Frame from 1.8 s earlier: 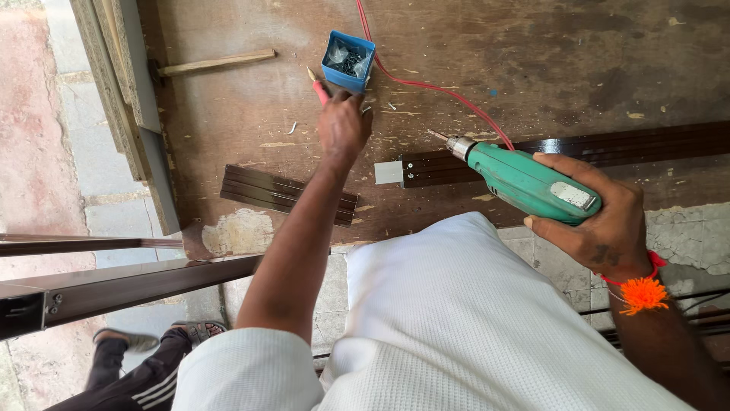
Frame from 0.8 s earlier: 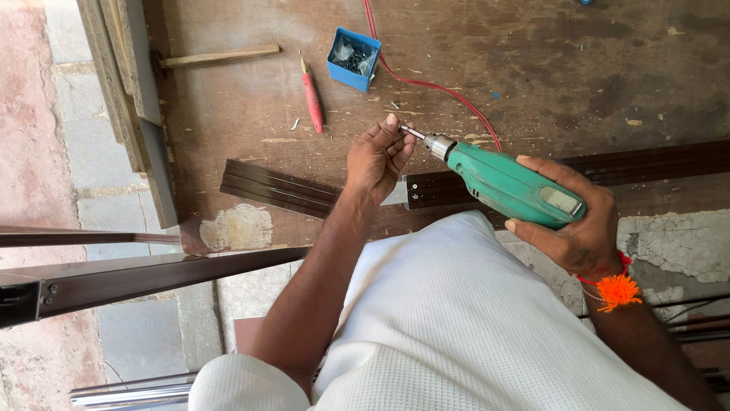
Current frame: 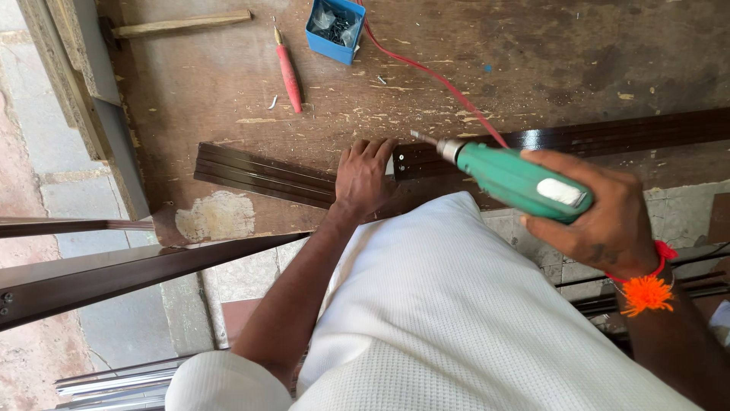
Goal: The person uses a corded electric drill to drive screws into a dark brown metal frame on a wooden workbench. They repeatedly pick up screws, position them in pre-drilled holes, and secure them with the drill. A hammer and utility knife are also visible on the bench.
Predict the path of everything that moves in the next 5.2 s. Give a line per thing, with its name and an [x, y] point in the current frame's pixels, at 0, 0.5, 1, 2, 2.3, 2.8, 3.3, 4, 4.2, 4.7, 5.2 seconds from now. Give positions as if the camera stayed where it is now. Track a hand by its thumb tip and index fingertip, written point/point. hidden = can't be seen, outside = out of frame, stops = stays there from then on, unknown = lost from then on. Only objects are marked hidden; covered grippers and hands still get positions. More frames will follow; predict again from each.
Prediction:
green corded electric drill: [519, 180] [487, 179] [479, 175] [480, 157] [476, 156] [464, 150] [460, 155] [488, 147] [491, 149] [504, 150] [556, 151]
long dark brown metal profile: [582, 139] [564, 135] [560, 131] [548, 130] [541, 131] [534, 136] [565, 143] [559, 145] [560, 143] [573, 143] [600, 134]
small metal screw: [415, 134] [410, 151] [408, 151] [407, 149] [405, 150] [403, 151] [408, 153] [413, 152] stops
left hand: [393, 183]/[393, 135] [393, 186]/[392, 133] [393, 185]/[394, 133] [393, 180]/[394, 135] [396, 184]/[396, 136] [393, 184]/[394, 140] [399, 183]/[400, 132] [399, 180]/[401, 135] [400, 181]/[401, 134] [415, 171]/[404, 121] [418, 137]/[413, 140]
right hand: [531, 217]/[532, 154] [508, 213]/[494, 153] [507, 208]/[480, 154] [508, 193]/[463, 141] [506, 193]/[456, 144] [491, 178]/[442, 134] [498, 185]/[431, 127] [518, 176]/[483, 124] [518, 181]/[484, 126] [530, 188]/[506, 124] [565, 197]/[563, 121]

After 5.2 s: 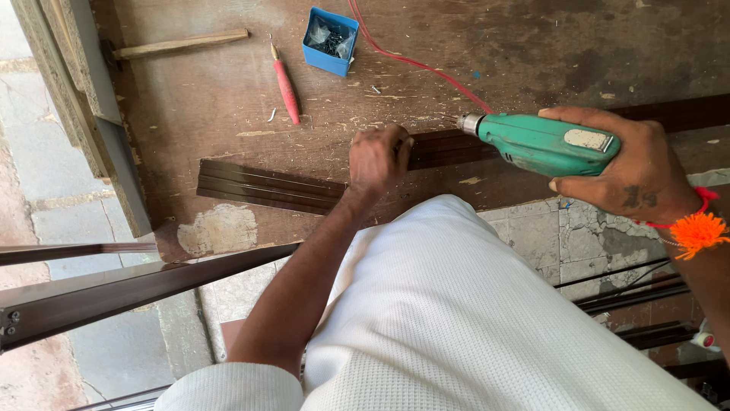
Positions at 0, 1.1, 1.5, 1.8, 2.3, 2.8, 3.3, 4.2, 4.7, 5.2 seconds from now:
green corded electric drill: [543, 143] [524, 160] [512, 178] [486, 177] [473, 172] [455, 128] [459, 144] [465, 149] [450, 150] [475, 156]
long dark brown metal profile: [582, 126] [591, 138] [555, 135] [557, 132] [557, 130] [550, 137] [537, 132] [529, 134] [523, 137] [534, 132]
small metal screw: hidden [401, 98] [412, 141] [402, 151] [396, 151] [391, 147] [382, 147] [374, 146] [371, 150] [396, 127]
left hand: [408, 138]/[403, 141] [413, 174]/[397, 138] [397, 192]/[384, 143] [392, 188]/[383, 136] [388, 185]/[384, 135] [390, 184]/[385, 134] [378, 170]/[389, 135] [386, 183]/[384, 137] [374, 166]/[384, 135] [379, 169]/[378, 124]
right hand: [554, 186]/[548, 114] [528, 202]/[536, 132] [527, 212]/[518, 150] [513, 206]/[490, 151] [504, 205]/[475, 149] [490, 157]/[426, 106] [504, 167]/[453, 125] [506, 182]/[440, 141] [465, 168]/[434, 140] [511, 187]/[470, 135]

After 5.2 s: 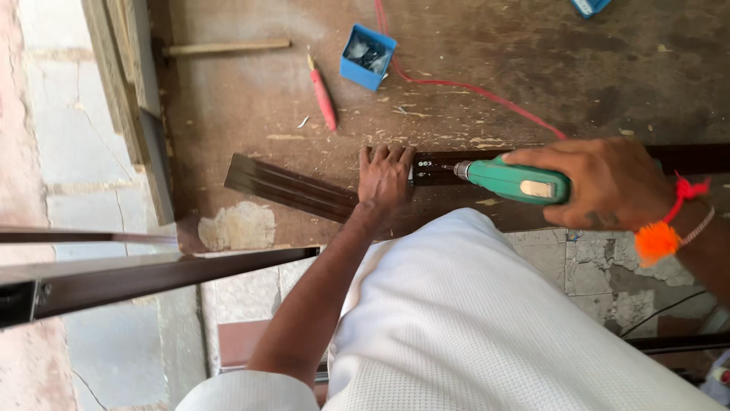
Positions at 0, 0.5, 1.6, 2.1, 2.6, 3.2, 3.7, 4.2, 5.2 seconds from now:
green corded electric drill: [513, 180] [594, 201] [545, 211] [486, 196] [515, 200] [553, 207] [525, 216] [516, 205] [489, 202]
long dark brown metal profile: [576, 162] [597, 133] [590, 160] hidden hidden [589, 168] [606, 168] stops
small metal screw: hidden hidden hidden hidden hidden [418, 158] [433, 174] stops
left hand: [408, 184]/[412, 140] [406, 144]/[415, 108] [420, 136]/[422, 140] [441, 115]/[444, 116] [404, 117]/[408, 116] [379, 190]/[376, 148] [400, 182]/[405, 149] [404, 183]/[406, 148] [409, 192]/[410, 153]
right hand: [548, 215]/[511, 160] [589, 232]/[596, 170] [537, 239]/[547, 181] [453, 182]/[445, 123] unknown

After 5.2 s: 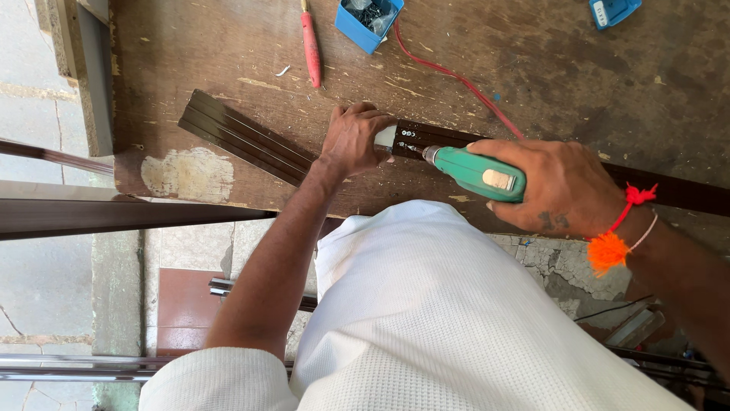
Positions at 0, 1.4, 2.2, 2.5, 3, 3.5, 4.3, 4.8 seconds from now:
green corded electric drill: [477, 172] [472, 167] [552, 76] [529, 57] [568, 83] stops
long dark brown metal profile: [570, 171] [557, 175] [555, 164] [544, 163] [531, 157] [545, 168] [556, 181] [552, 181]
short dark brown metal profile: [252, 139] [252, 139] [252, 139] [252, 139] [281, 136] [372, 141] [386, 140] [352, 133]
left hand: [386, 160]/[395, 121] [384, 159]/[396, 124] [387, 158]/[394, 116] [384, 157]/[387, 111] [304, 185]/[325, 133] [350, 170]/[368, 113] [384, 163]/[411, 112] [361, 160]/[382, 107]
right hand: [498, 205]/[477, 149] [509, 208]/[457, 163] [558, 116]/[551, 60] [535, 45]/[551, 36] [424, 162]/[433, 113] [431, 151]/[441, 127] [420, 149]/[423, 149] [428, 147]/[428, 136]

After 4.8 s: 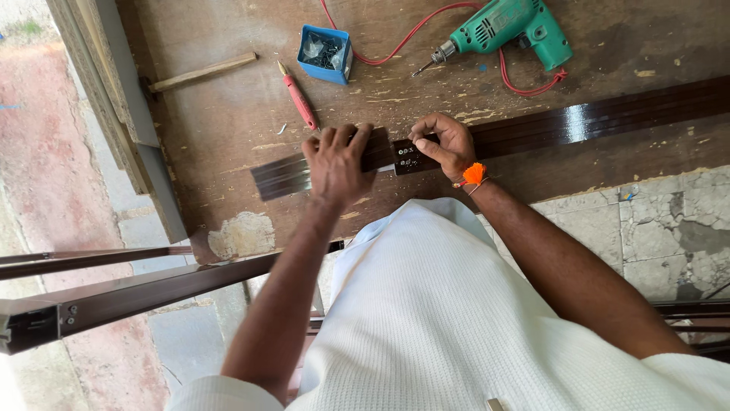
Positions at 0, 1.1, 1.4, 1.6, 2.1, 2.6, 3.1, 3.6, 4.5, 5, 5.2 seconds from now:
long dark brown metal profile: [570, 124] [548, 133] [553, 131] [559, 127] [563, 127] [554, 126] [552, 131] [546, 131] [532, 130] [534, 128] [526, 128]
short dark brown metal profile: [322, 164] [301, 175] [300, 174] [303, 173] [304, 173] [309, 174] [321, 173] stops
left hand: [370, 176]/[368, 125] [353, 188]/[355, 141] [353, 187]/[356, 141] [358, 185]/[356, 139] [357, 187]/[359, 141] [365, 182]/[362, 138] [391, 185]/[381, 136] [388, 182]/[384, 141] [393, 185]/[379, 150] [389, 185]/[381, 142] [390, 187]/[380, 142]
right hand: [419, 143]/[416, 132] [410, 151]/[410, 146] [410, 155]/[409, 148] [407, 157]/[406, 143] [390, 174]/[387, 149] [394, 180]/[385, 129] [406, 182]/[402, 136] [404, 183]/[402, 138] [403, 185]/[392, 165] stops

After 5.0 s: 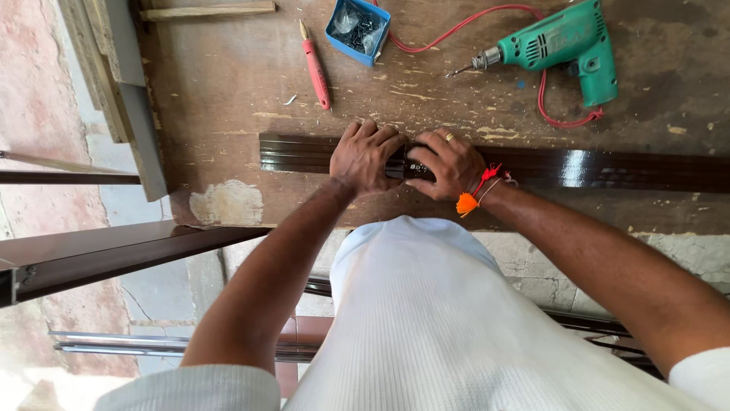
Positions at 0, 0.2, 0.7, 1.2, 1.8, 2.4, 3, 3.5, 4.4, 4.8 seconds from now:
long dark brown metal profile: [570, 168] [561, 164] [569, 148] [558, 152] [558, 163] [561, 157] stops
right hand: [410, 183]/[410, 158] [412, 185]/[412, 162] [415, 179]/[411, 159] [414, 182]/[409, 157] [429, 181]/[432, 140] [428, 181]/[431, 139] [364, 30]/[363, 19] [359, 21]/[357, 7] [367, 33]/[373, 27] [391, 65]/[387, 56]

